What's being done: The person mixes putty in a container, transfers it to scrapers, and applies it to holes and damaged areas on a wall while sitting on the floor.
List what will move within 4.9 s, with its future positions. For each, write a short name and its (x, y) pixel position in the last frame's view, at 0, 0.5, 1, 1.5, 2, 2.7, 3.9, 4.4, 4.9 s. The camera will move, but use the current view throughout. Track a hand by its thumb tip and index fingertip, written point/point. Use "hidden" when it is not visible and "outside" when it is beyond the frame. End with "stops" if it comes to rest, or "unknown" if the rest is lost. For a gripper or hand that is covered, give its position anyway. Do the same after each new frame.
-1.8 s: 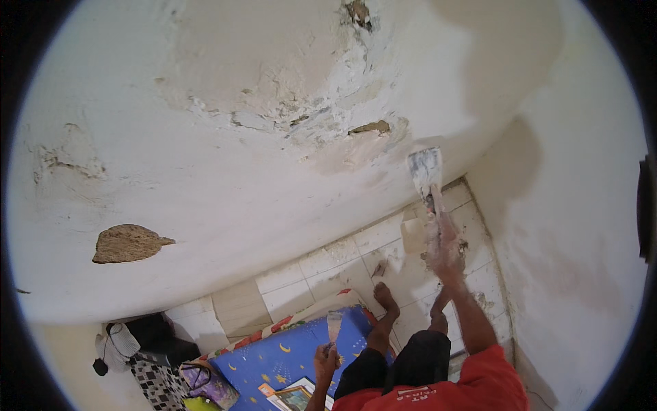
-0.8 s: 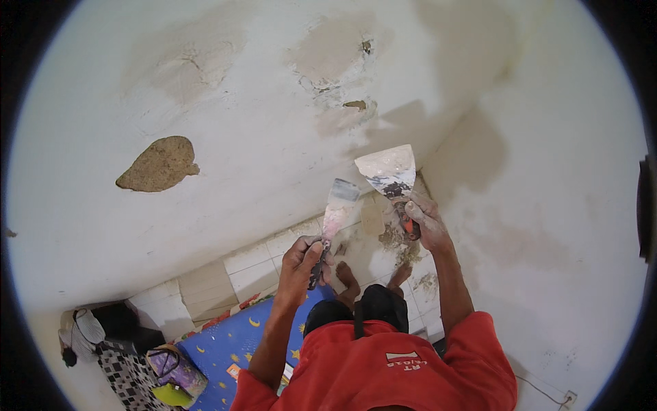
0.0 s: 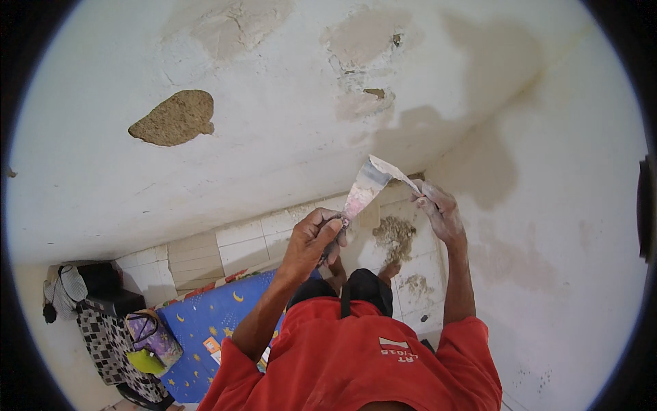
wide scraper with orange-black handle: (404, 179) (407, 184) (423, 198) (414, 206) (395, 138) (402, 110) (413, 108) (439, 101) (421, 94)
narrow scraper with black handle: (353, 206) (356, 213) (348, 194) (329, 190) (306, 211) (320, 232) (320, 249) stops
left hand: (337, 221)/(343, 223) (338, 229)/(345, 227) (332, 217)/(334, 208) (301, 204)/(313, 189) (295, 229)/(294, 219) (306, 252)/(303, 243) (310, 265)/(307, 256) (312, 272)/(309, 265) (311, 272)/(308, 264)
right hand: (419, 200)/(417, 193) (420, 199)/(415, 183) (437, 208)/(427, 209) (433, 210)/(423, 224) (402, 157)/(408, 154) (418, 119)/(422, 116) (432, 123)/(434, 116) (448, 113)/(451, 107) (439, 103)/(442, 94)

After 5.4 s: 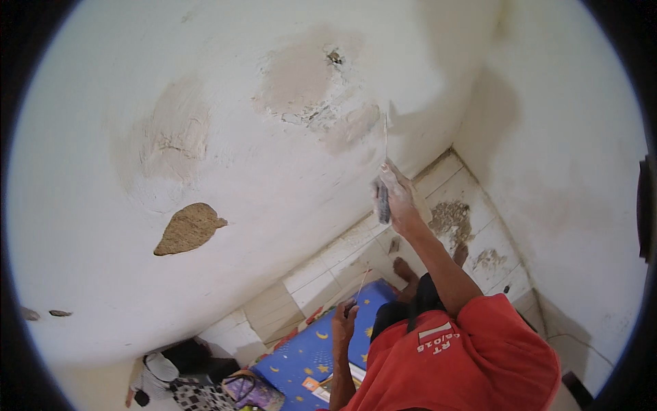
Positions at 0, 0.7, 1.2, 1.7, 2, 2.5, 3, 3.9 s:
wide scraper with orange-black handle: (386, 159) (320, 174) (340, 148) (318, 193) (344, 153) (380, 161) (332, 197) (360, 204)
narrow scraper with black handle: (360, 288) (343, 302) (343, 300) (342, 297) (345, 298) (345, 296) (348, 294) (335, 281)
left hand: (357, 307)/(352, 301) (346, 313)/(342, 307) (341, 314)/(338, 308) (341, 312)/(337, 305) (340, 314)/(336, 310) (342, 311)/(338, 305) (345, 310)/(341, 305) (335, 299)/(336, 295)
right hand: (384, 168)/(381, 160) (312, 183)/(329, 161) (324, 158)/(346, 139) (311, 203)/(324, 179) (333, 167)/(338, 154) (366, 181)/(376, 158) (332, 209)/(341, 178) (367, 217)/(363, 197)

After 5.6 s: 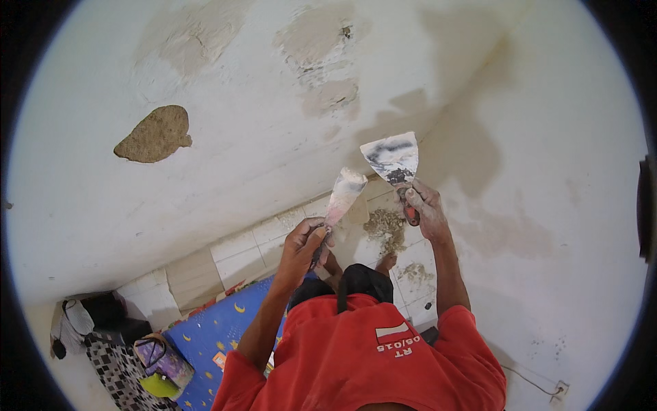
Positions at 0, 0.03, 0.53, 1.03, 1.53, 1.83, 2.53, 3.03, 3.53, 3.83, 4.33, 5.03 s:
wide scraper with orange-black handle: (398, 175) (397, 176) (396, 180) (396, 185) (394, 206) (405, 186) (347, 124) (350, 142) (326, 131) (309, 156) (357, 106) (353, 111)
narrow scraper with black handle: (336, 211) (337, 211) (350, 213) (345, 204) (338, 197) (313, 198) (295, 278) (291, 278) (287, 283) (287, 278) (285, 280) (283, 283)
left hand: (321, 228)/(328, 224) (322, 227)/(330, 224) (334, 226)/(342, 222) (329, 219)/(337, 216) (317, 213)/(327, 198) (286, 215)/(295, 201) (290, 291)/(289, 284) (289, 288)/(286, 282) stops
right hand: (409, 191)/(398, 189) (410, 192)/(398, 189) (409, 192)/(403, 177) (413, 198)/(408, 185) (411, 212)/(405, 222) (419, 199)/(408, 206) (346, 140)/(346, 120) (345, 158)/(354, 142) (319, 147)/(334, 126) (308, 173)/(315, 151) (363, 123)/(361, 104) (338, 126)/(359, 109)

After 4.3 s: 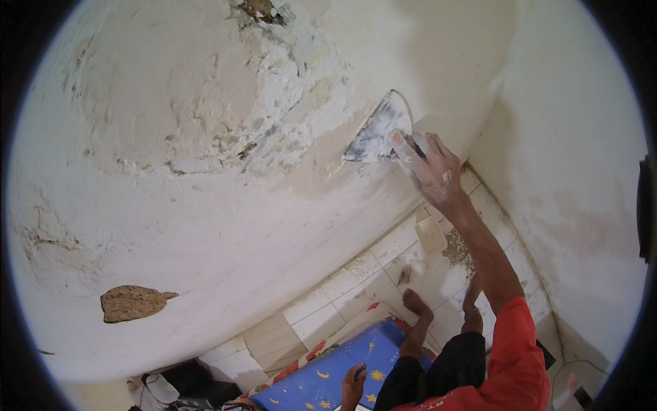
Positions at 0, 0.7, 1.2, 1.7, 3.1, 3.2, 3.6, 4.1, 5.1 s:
wide scraper with orange-black handle: (390, 140) (386, 157) (320, 255) (308, 253) (398, 148) (401, 153) (412, 136) (412, 147) (327, 222)
right hand: (410, 162)/(395, 137) (371, 191)/(395, 149) (315, 286)/(326, 249) (315, 281)/(324, 241) (400, 174)/(407, 142) (402, 178)/(407, 150) (402, 174)/(411, 139) (401, 185)/(408, 158) (320, 243)/(338, 213)

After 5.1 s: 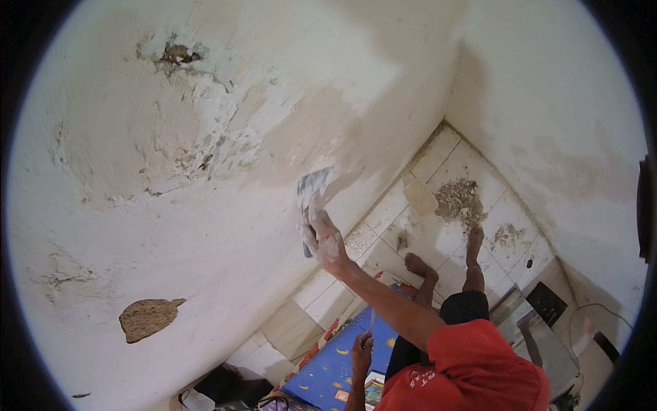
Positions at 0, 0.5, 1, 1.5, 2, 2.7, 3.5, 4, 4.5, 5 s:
wide scraper with orange-black handle: (306, 206) (303, 212) (343, 169) (356, 166) (351, 179) (358, 162) (329, 228) (299, 206) (309, 191) (305, 211)
narrow scraper with black handle: (371, 328) (371, 328) (369, 329) (363, 326) (361, 325) (362, 323) (363, 330) (364, 331) (363, 328) (357, 323)
right hand: (304, 227)/(314, 195) (303, 238)/(306, 208) (335, 184)/(340, 173) (352, 170)/(345, 174) (339, 196)/(347, 173) (355, 164)/(350, 174) (328, 236)/(329, 219) (294, 228)/(302, 201) (302, 218)/(311, 184) (300, 236)/(301, 212)

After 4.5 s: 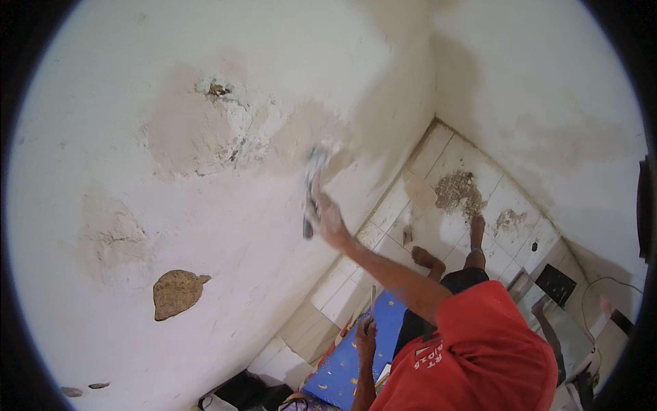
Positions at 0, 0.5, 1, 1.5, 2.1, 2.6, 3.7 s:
wide scraper with orange-black handle: (312, 182) (310, 199) (464, 217) (501, 227) (484, 225) (471, 253) (442, 212)
narrow scraper with black handle: (372, 311) (365, 306) (369, 300) (371, 290) (381, 252) (392, 234) (409, 223)
left hand: (373, 323)/(370, 316) (368, 321)/(366, 318) (372, 313)/(369, 310) (376, 305)/(373, 301) (379, 264)/(377, 258) (386, 247)/(384, 242) (406, 233)/(403, 228)
right hand: (307, 204)/(314, 176) (307, 220)/(308, 201) (466, 226)/(460, 231) (502, 233)/(498, 233) (486, 235)/(483, 233) (474, 260)/(467, 261) (446, 222)/(444, 219)

